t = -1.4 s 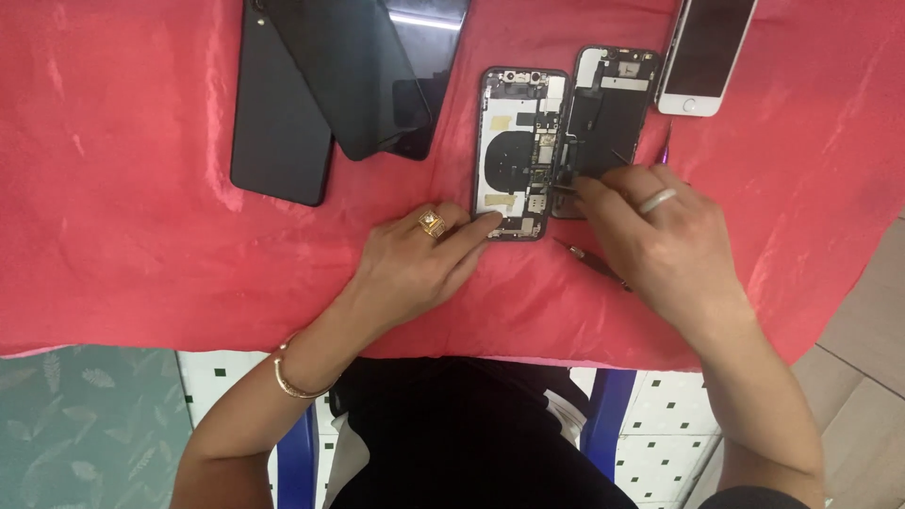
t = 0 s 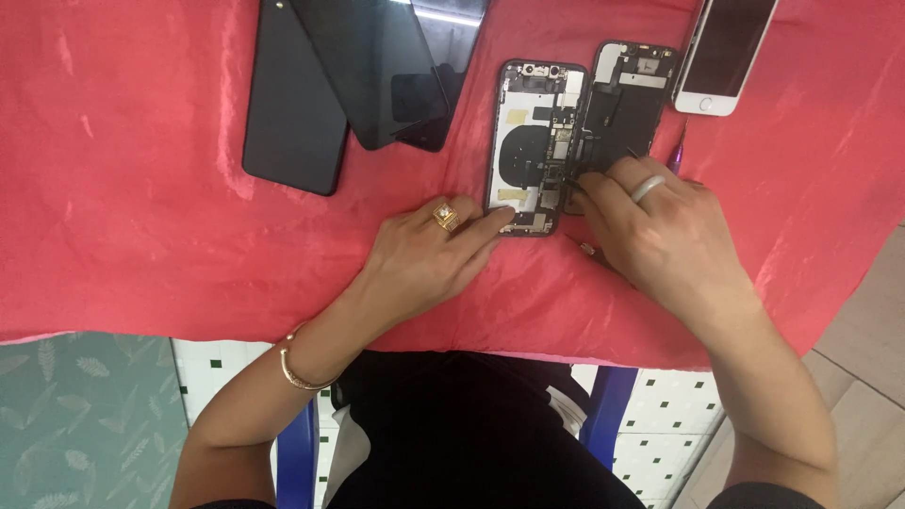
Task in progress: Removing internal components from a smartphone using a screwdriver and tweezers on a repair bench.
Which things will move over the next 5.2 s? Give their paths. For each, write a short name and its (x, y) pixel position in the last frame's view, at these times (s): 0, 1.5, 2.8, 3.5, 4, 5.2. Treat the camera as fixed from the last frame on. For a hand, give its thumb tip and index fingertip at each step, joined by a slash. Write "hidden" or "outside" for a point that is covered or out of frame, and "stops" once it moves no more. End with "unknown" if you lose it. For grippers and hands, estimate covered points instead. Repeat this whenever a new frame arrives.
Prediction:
metal tweezers: (577, 187) (579, 188) (641, 147) (687, 121) (559, 165) (696, 132)
right hand: (589, 185)/(590, 185) (585, 190)/(588, 183) (646, 154)/(650, 145) (685, 122)/(680, 118) (556, 166)/(561, 149) (679, 133)/(685, 123)

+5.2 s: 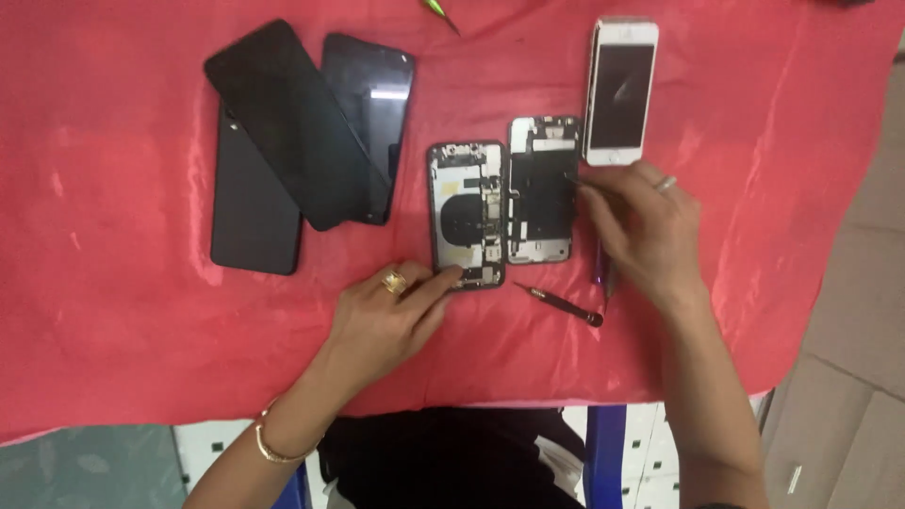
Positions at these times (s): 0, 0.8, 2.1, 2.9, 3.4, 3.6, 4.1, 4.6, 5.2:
metal tweezers: (594, 185) (573, 171) (575, 187) (574, 185) (572, 184) (573, 175) (568, 169) (535, 220) (478, 242)
right hand: (580, 188)/(583, 178) (565, 174)/(564, 167) (566, 187)/(568, 180) (562, 184)/(567, 179) (564, 182)/(567, 180) (565, 175)/(567, 170) (562, 170)/(564, 164) (534, 220)/(538, 209) (472, 240)/(477, 236)

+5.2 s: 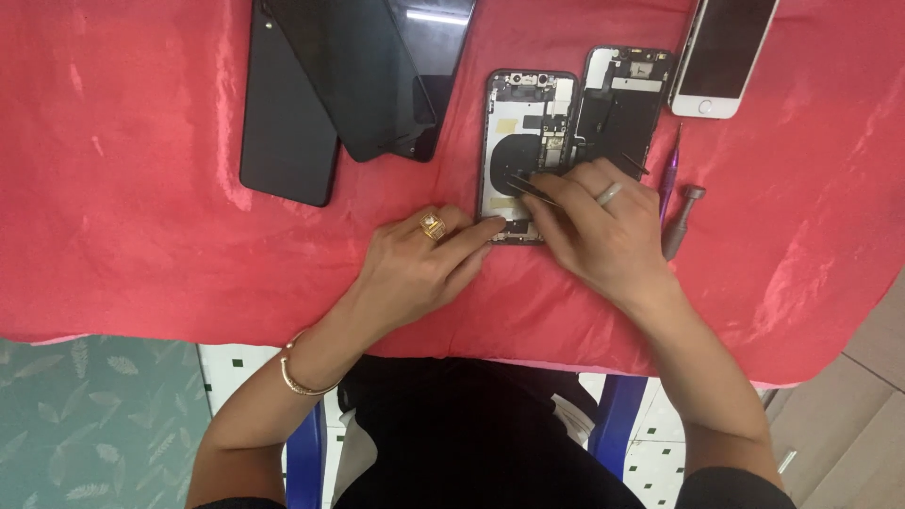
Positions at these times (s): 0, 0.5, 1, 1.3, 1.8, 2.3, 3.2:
metal tweezers: (536, 192) (532, 190) (536, 191) (545, 189) (538, 184) (572, 180) (669, 127)
right hand: (530, 190)/(536, 185) (523, 187)/(529, 183) (530, 187)/(534, 182) (538, 187)/(542, 181) (533, 180)/(537, 178) (565, 178)/(568, 172) (653, 123)/(660, 115)

